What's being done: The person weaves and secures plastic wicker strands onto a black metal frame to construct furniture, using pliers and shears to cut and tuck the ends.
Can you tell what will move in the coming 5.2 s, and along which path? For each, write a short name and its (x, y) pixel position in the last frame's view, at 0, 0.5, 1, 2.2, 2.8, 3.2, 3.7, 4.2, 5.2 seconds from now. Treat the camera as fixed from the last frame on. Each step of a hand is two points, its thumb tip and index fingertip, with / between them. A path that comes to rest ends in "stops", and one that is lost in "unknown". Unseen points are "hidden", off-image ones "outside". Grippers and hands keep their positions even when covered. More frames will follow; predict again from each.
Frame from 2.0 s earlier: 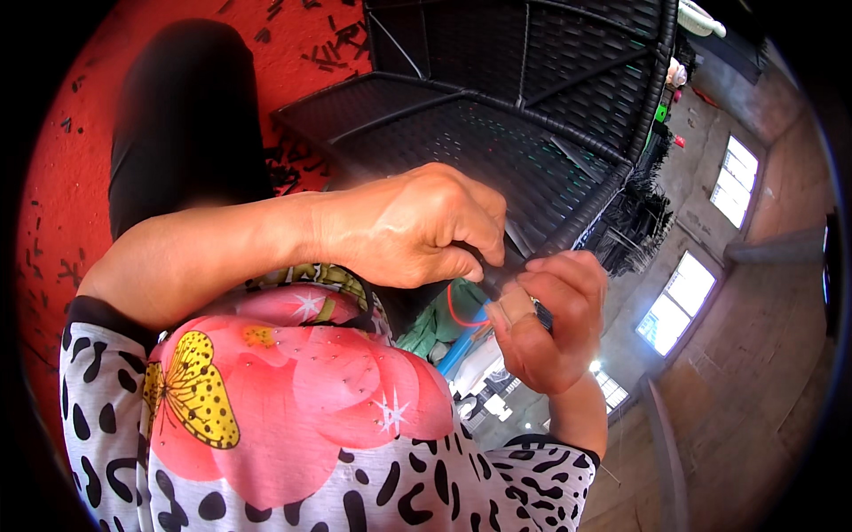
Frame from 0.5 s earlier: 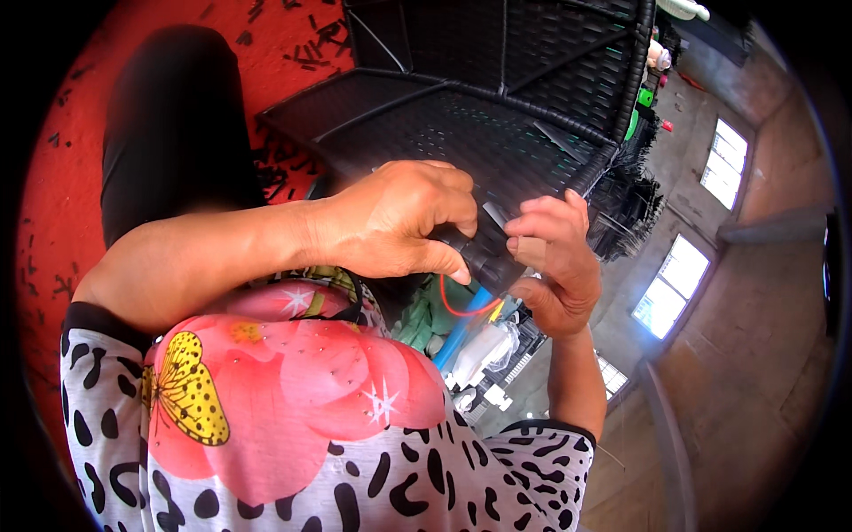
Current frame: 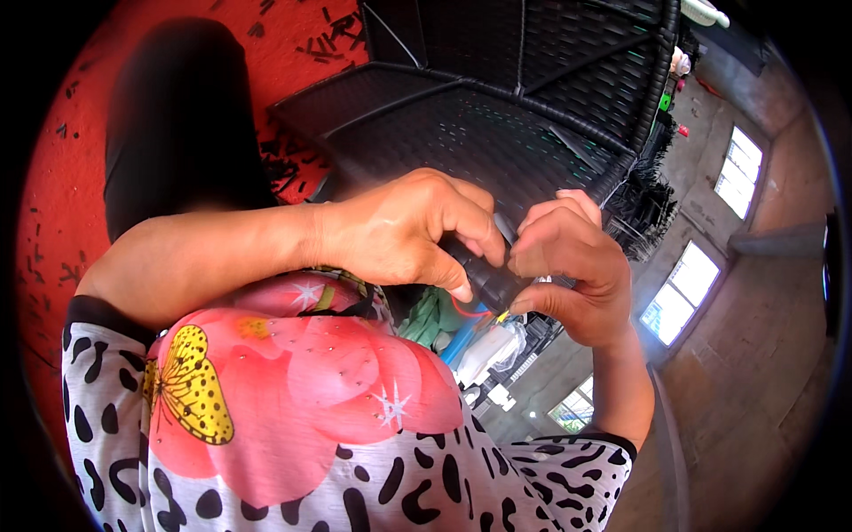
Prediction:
left hand: (464, 295)/(485, 257) (465, 281)/(489, 265) (472, 273)/(493, 255) (457, 275)/(491, 265) (458, 271)/(478, 258) (454, 280)/(472, 255) (452, 278)/(467, 254) (438, 282)/(455, 253) (473, 279)/(488, 249)
right hand: (511, 312)/(525, 273) (512, 310)/(523, 274) (466, 317)/(506, 294) (486, 293)/(528, 274) (486, 295)/(525, 285) (480, 289)/(521, 287) (470, 289)/(524, 287) (468, 278)/(513, 282) (486, 289)/(538, 256)

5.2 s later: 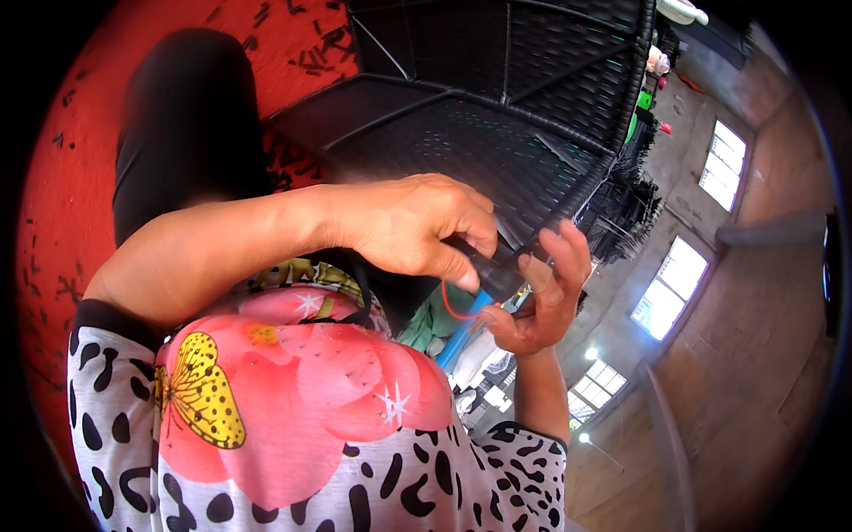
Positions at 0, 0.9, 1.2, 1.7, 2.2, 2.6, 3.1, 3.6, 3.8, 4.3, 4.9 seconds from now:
black woven wicker furniture frame: (483, 117) (508, 110) (532, 87) (459, 31) (439, 13) (457, 7) outside outside outside outside (404, 21)
yellow-handled shears: hidden (500, 313) (500, 313) (500, 313) (500, 313) (500, 313) (500, 313) (500, 313) (500, 313) (500, 313) (484, 303)
left hand: (465, 286)/(477, 256) (424, 242)/(451, 221) (486, 152)/(430, 171) (325, 84)/(345, 86) (270, 82)/(294, 52) (277, 68)/(302, 25) (278, 95)/(303, 55) (288, 127)/(300, 93) (268, 114)/(275, 89) (233, 100)/(235, 86) (250, 109)/(247, 88)
right hand: (478, 294)/(526, 260) (441, 236)/(480, 242) (425, 246)/(463, 196) (337, 182)/(351, 157) (286, 157)/(290, 147) (287, 159)/(292, 150) (464, 135)/(476, 126) (501, 21)/(520, 12) outside (505, 236)/(515, 234) (479, 285)/(480, 292)

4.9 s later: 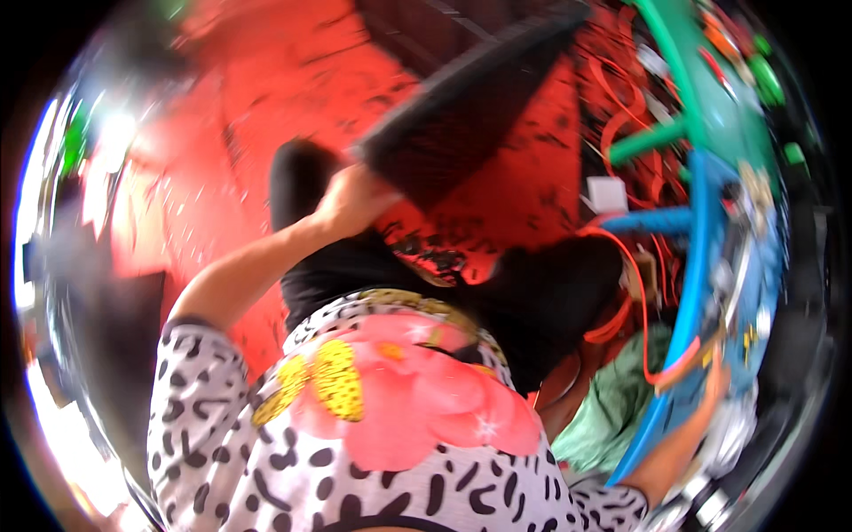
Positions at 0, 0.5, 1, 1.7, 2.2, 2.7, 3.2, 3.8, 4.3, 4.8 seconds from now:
black woven wicker furniture frame: (459, 80) (462, 61) (472, 63) (460, 83) (441, 89) (435, 95) (435, 95) (451, 89) (466, 90) (473, 87)
yellow-handled shears: (711, 352) (710, 355) (752, 354) (473, 297) (411, 263) (398, 256) (395, 247) (401, 248) (390, 244) (394, 239)
left hand: (386, 193)/(380, 179) (378, 176)/(388, 162) (414, 144)/(421, 156) (455, 158)/(456, 172) (462, 150)/(463, 166) (474, 146)/(467, 160) (462, 163)/(453, 178) (458, 168)/(447, 178) (452, 173)/(443, 185) (446, 168)/(437, 181)
right hand: (712, 336)/(716, 347) (705, 341)/(714, 343) (749, 347)/(753, 346) (538, 364)/(503, 291) (467, 314)/(469, 264) (467, 286)/(471, 248) (467, 276)/(460, 248) (447, 283)/(453, 240) (437, 265)/(446, 224) (442, 262)/(443, 225)

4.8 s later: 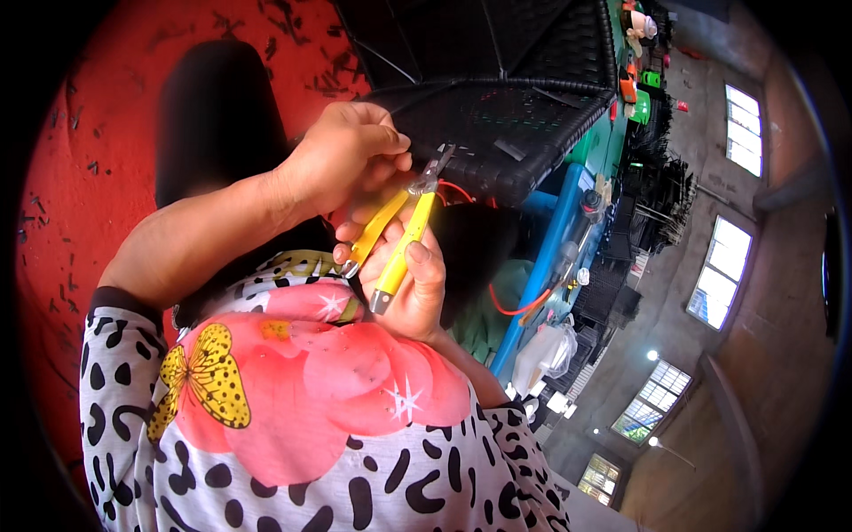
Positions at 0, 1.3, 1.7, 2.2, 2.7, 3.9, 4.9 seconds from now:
black woven wicker furniture frame: (490, 82) (505, 49) (494, 58) (459, 54) (442, 6) stops
yellow-handled shears: (403, 222) (530, 275) (594, 212) (612, 120) (594, 313) (538, 188) (541, 173)
left hand: (402, 131)/(391, 143) (397, 193)/(441, 144) (364, 192)/(387, 166) (411, 230)/(404, 217) (460, 106)/(464, 97) (579, 128)/(576, 131) (575, 126)/(571, 130)
right hand: (413, 241)/(380, 190) (567, 348)/(504, 234) (607, 254)/(589, 185) (627, 122)/(609, 93) (561, 362)/(616, 259) (520, 187)/(543, 177) (530, 169)/(544, 164)

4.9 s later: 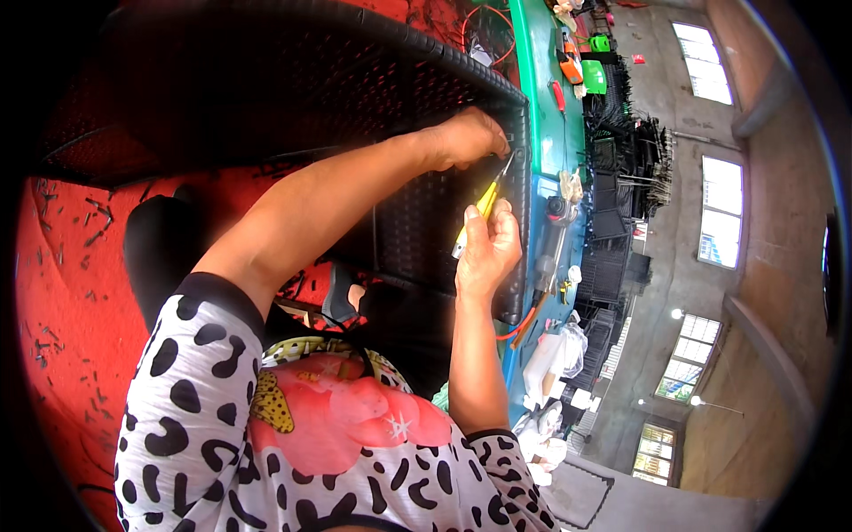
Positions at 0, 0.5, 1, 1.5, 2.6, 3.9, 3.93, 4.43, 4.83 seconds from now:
yellow-handled shears: (485, 203) (482, 208) (484, 195) (479, 190) (458, 329) (487, 331) (487, 331) (494, 330) (494, 326)
short black wicker strand offcut: hidden hidden hidden hidden (469, 225) (493, 232) (494, 233) stops
left hand: (509, 146)/(506, 151) (506, 143)/(500, 142) (504, 142)/(497, 147) (494, 139)/(487, 143) (484, 248)/(480, 247) (498, 256)/(499, 253) (499, 257)/(499, 254) (501, 259)/(498, 262) (499, 259)/(498, 263)
right hand: (471, 204)/(486, 192) (467, 207)/(488, 196) (469, 193)/(492, 183) (465, 194)/(481, 181) (439, 350)/(484, 306) (473, 338)/(528, 302) (473, 337)/(529, 301) (487, 331)/(528, 298) (489, 327)/(531, 300)

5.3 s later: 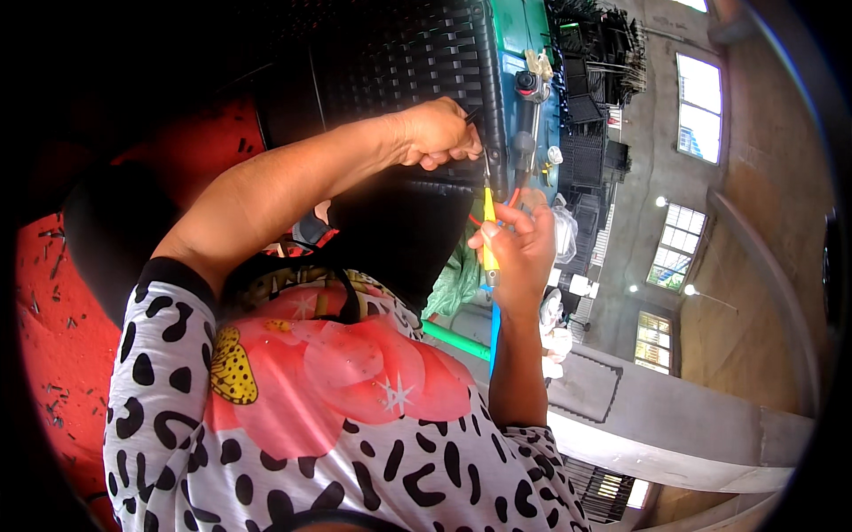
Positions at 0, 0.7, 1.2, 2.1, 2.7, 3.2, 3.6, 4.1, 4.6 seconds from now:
yellow-handled shears: (489, 219) (495, 216) (490, 218) (428, 241) (503, 219) (508, 209) (515, 213) (528, 221) (528, 221)
short black wicker strand offcut: (473, 116) (474, 119) (469, 117) (321, 128) (316, 139) (311, 148) (299, 174) (394, 227) hidden
left hand: (481, 143)/(475, 148) (479, 147)/(470, 152) (471, 149)/(463, 151) (320, 114)/(313, 129) (231, 155)/(225, 149) (312, 153)/(316, 155) (300, 183)/(300, 194) (396, 234)/(393, 228) (416, 254)/(393, 209)
right hand: (488, 220)/(520, 188) (497, 219)/(515, 189) (489, 216)/(510, 186) (431, 254)/(428, 205) (502, 224)/(505, 196) (510, 194)/(526, 197) (525, 196)/(533, 189) (394, 234)/(398, 212) (476, 214)/(475, 207)

